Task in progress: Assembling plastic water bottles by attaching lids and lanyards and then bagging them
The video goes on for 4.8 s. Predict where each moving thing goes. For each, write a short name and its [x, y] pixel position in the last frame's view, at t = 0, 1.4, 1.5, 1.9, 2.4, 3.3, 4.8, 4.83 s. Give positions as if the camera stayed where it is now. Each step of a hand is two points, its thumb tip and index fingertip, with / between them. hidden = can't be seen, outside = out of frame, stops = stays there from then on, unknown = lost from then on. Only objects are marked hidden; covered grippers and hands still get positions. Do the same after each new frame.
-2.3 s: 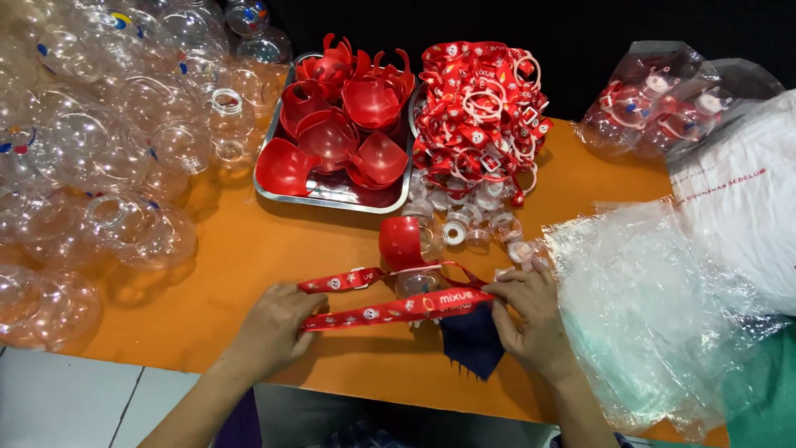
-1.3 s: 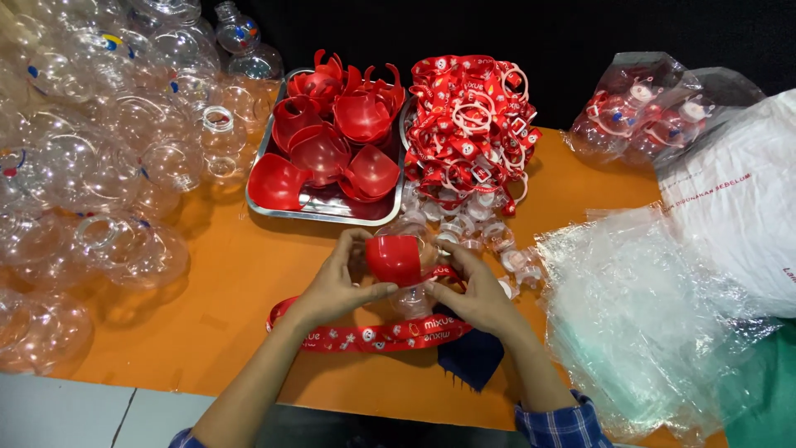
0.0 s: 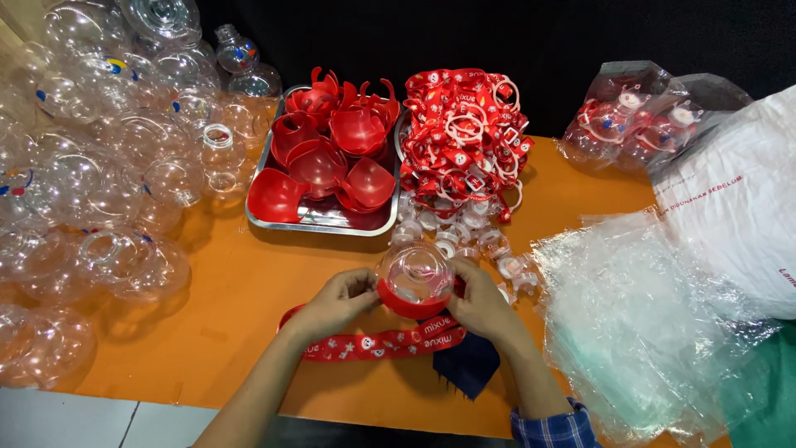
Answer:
clear plastic bottle with red shell: [414, 280] [417, 282] [418, 281] [414, 273] [406, 265] stops
left hand: [384, 294]/[384, 292] [384, 274]/[390, 287] [383, 276]/[391, 290] [381, 276]/[387, 288] [369, 275]/[380, 278] [468, 373]/[469, 375] [429, 360]/[439, 350] [428, 359]/[437, 349]
right hand: [429, 291]/[431, 284] [435, 300]/[439, 298] [432, 296]/[435, 295] [428, 277]/[431, 278] [440, 269]/[436, 262] [605, 308]/[635, 299] [590, 376]/[583, 347] [589, 385]/[582, 356]

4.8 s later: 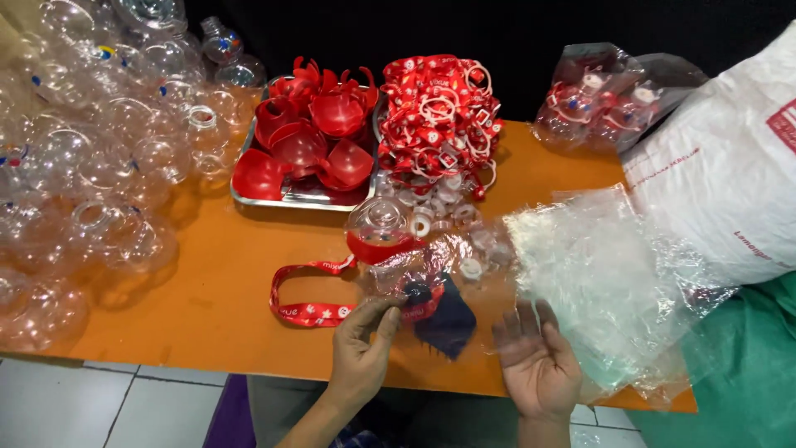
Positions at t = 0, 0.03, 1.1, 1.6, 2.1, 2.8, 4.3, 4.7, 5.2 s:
clear plastic bag: [450, 280] [449, 281] [462, 324] [400, 335] [382, 327] [398, 264] [387, 205] [381, 209] [385, 211]
left hand: [395, 311]/[405, 304] [393, 310]/[403, 303] [383, 307]/[389, 306] [370, 272]/[378, 251] [349, 252]/[354, 263] [356, 208]/[356, 215] [351, 243]/[357, 236] [340, 261]/[348, 227] [344, 247]/[352, 235]
right hand: [548, 329]/[541, 302] [547, 337]/[540, 310] [423, 386]/[407, 380] [375, 302]/[379, 298] [415, 257]/[404, 263] [409, 207]/[410, 214] [410, 231]/[409, 224] [432, 232]/[428, 229] [420, 242]/[416, 243]

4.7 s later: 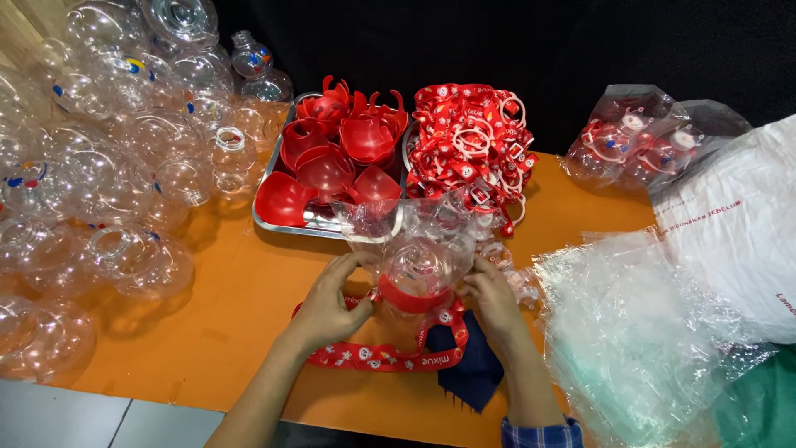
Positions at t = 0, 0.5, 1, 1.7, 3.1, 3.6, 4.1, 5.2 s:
clear plastic bottle with red shell: [415, 276] [415, 276] [411, 272] [412, 278] [414, 277] [408, 265] [396, 304] [395, 289]
red printed lanyard: [376, 357] [376, 357] [376, 357] [376, 357] [376, 357] [413, 195] [407, 254] [388, 233]
clear plastic bag: [413, 248] [417, 251] [410, 267] [410, 282] [417, 281] [408, 259] [397, 291] [399, 284]
left hand: [368, 303]/[378, 267] [372, 287]/[382, 276] [372, 292]/[374, 294] [367, 304]/[376, 275] [364, 250]/[373, 270] [392, 320]/[332, 211] [375, 339]/[329, 253] [381, 241]/[344, 185]
right hand: [464, 275]/[460, 270] [451, 285]/[448, 286] [434, 289]/[432, 290] [447, 311]/[447, 288] [479, 257]/[460, 278] [430, 320]/[464, 244] [432, 318]/[451, 264] [415, 248]/[404, 220]

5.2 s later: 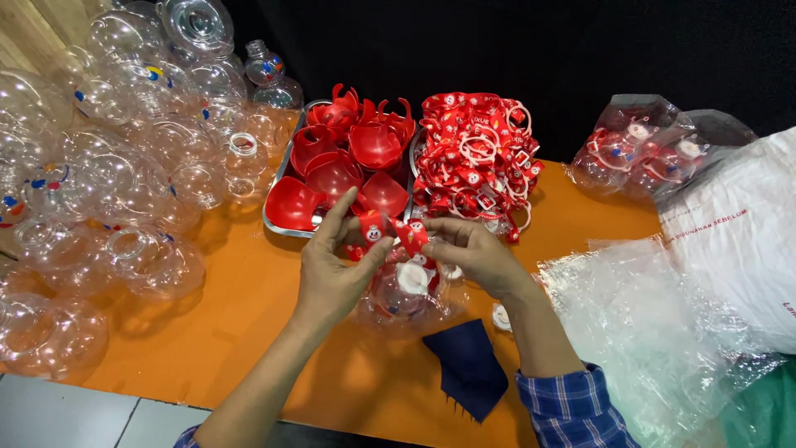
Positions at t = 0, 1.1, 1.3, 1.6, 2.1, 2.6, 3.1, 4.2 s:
red printed lanyard: [396, 236] [401, 242] [402, 235] [407, 227] [408, 223] [415, 240] [415, 222] [419, 196]
left hand: [389, 244]/[354, 189] [391, 252]/[371, 211] [392, 243]/[377, 199] [388, 231]/[377, 189] [388, 219]/[382, 178] [393, 216]/[388, 183] [381, 207]/[374, 169] [309, 193]/[331, 136]
right hand: [421, 251]/[411, 224] [430, 231]/[428, 246] [423, 238]/[416, 235] [433, 237]/[423, 214] [429, 217]/[428, 217] [406, 265]/[428, 259] [443, 220]/[451, 206] [524, 198]/[529, 171]

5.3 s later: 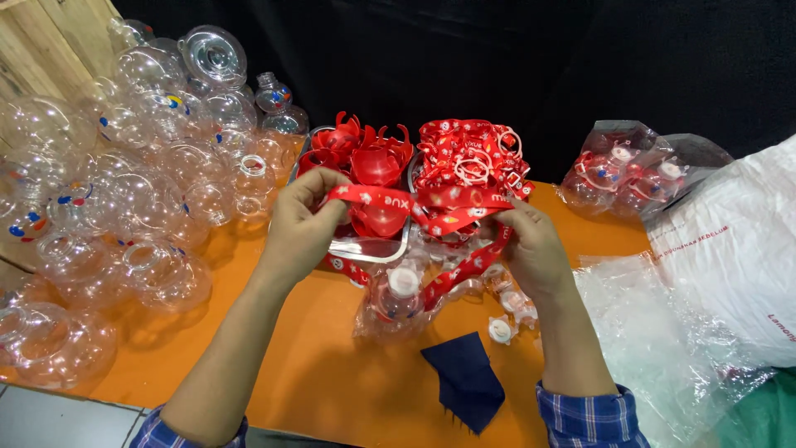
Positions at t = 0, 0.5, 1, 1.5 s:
red printed lanyard: [420, 212] [418, 195] [391, 218] [392, 201]
left hand: [343, 205]/[356, 190] [373, 194]/[397, 154] [363, 201]/[381, 180] [376, 180]/[392, 168]
right hand: [496, 216]/[489, 211] [496, 210]/[485, 220] [454, 237]/[449, 180] [438, 213]/[432, 209]

